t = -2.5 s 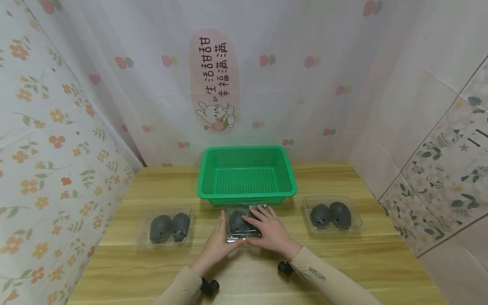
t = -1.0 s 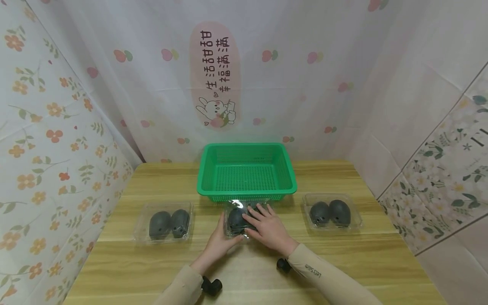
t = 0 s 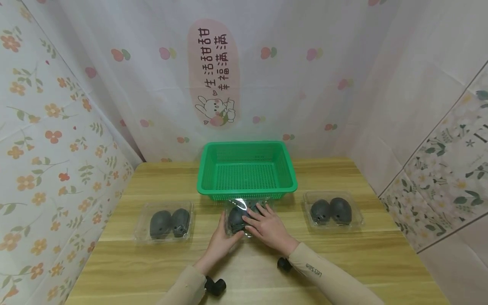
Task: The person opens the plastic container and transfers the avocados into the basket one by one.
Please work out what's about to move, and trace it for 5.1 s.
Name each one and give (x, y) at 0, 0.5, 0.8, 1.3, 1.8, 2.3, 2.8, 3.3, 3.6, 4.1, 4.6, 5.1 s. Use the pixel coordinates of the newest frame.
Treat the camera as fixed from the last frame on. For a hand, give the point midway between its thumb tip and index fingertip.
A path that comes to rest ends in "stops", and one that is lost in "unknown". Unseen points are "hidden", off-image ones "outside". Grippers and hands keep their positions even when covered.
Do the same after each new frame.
clear plastic clamshell container: (249, 219) (248, 219) (249, 218) (249, 219) (250, 220) (249, 221) (247, 222) (246, 226) (245, 227) stops
dark green avocado: (256, 223) (256, 223) (256, 223) (256, 223) (256, 223) (256, 223) (256, 228) (253, 231) (253, 233) (250, 236) (248, 240) (245, 240)
left hand: (236, 221) (235, 222) (235, 223) (234, 223) (235, 224) (234, 224) (230, 224) (226, 225) (225, 225) (222, 224) (221, 221) (220, 216)
right hand: (247, 224) (248, 222) (248, 222) (251, 217) (252, 213) (251, 216) (248, 220) (246, 216) (247, 214) (251, 213) (264, 210) (268, 207)

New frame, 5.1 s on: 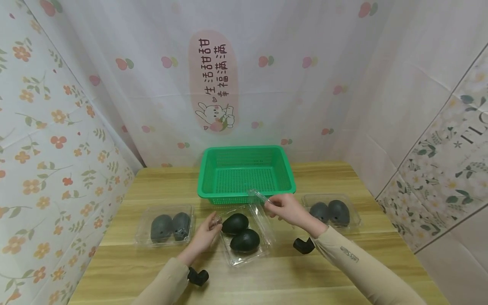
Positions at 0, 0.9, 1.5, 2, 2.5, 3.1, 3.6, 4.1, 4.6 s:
clear plastic clamshell container: (245, 233) (252, 231) stops
right hand: (267, 208) (291, 212) (296, 220) (296, 222) (297, 227) (295, 228) stops

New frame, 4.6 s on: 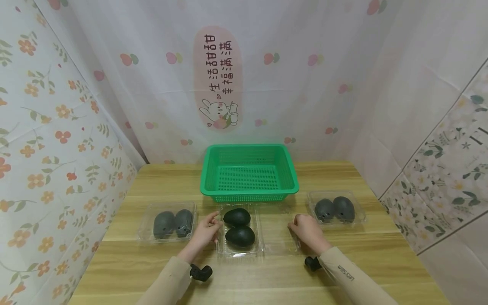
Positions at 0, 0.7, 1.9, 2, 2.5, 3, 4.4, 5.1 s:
right hand: (295, 228) (277, 215) (242, 234) (241, 234) (239, 236) (237, 240) (235, 243) (235, 244)

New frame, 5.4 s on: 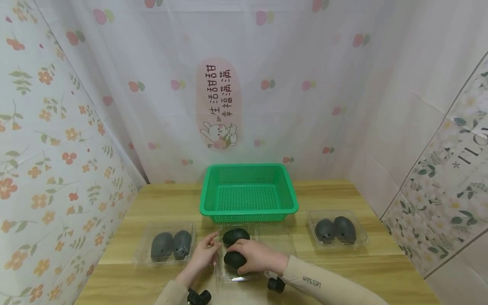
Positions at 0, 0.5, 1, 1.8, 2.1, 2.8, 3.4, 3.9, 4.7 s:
dark green avocado: (238, 260) (238, 259) (238, 255) (244, 237) (248, 230) (256, 217) (262, 206) (265, 198) (267, 186)
right hand: (235, 264) (234, 262) (235, 258) (242, 239) (247, 233) (254, 219) (261, 207) (263, 199) (265, 186)

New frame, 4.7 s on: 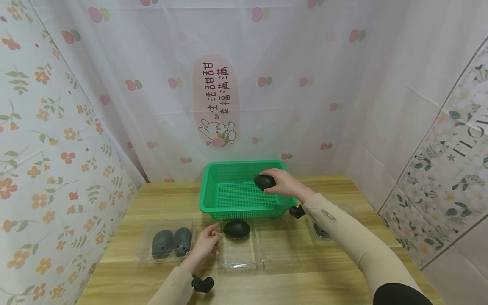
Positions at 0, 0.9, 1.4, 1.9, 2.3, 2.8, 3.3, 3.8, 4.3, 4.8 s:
dark green avocado: (266, 182) (268, 177) (269, 181) (267, 188) (267, 192) (266, 196) (266, 198) stops
right hand: (264, 183) (267, 177) (267, 182) (266, 189) (266, 193) (266, 197) (267, 199) stops

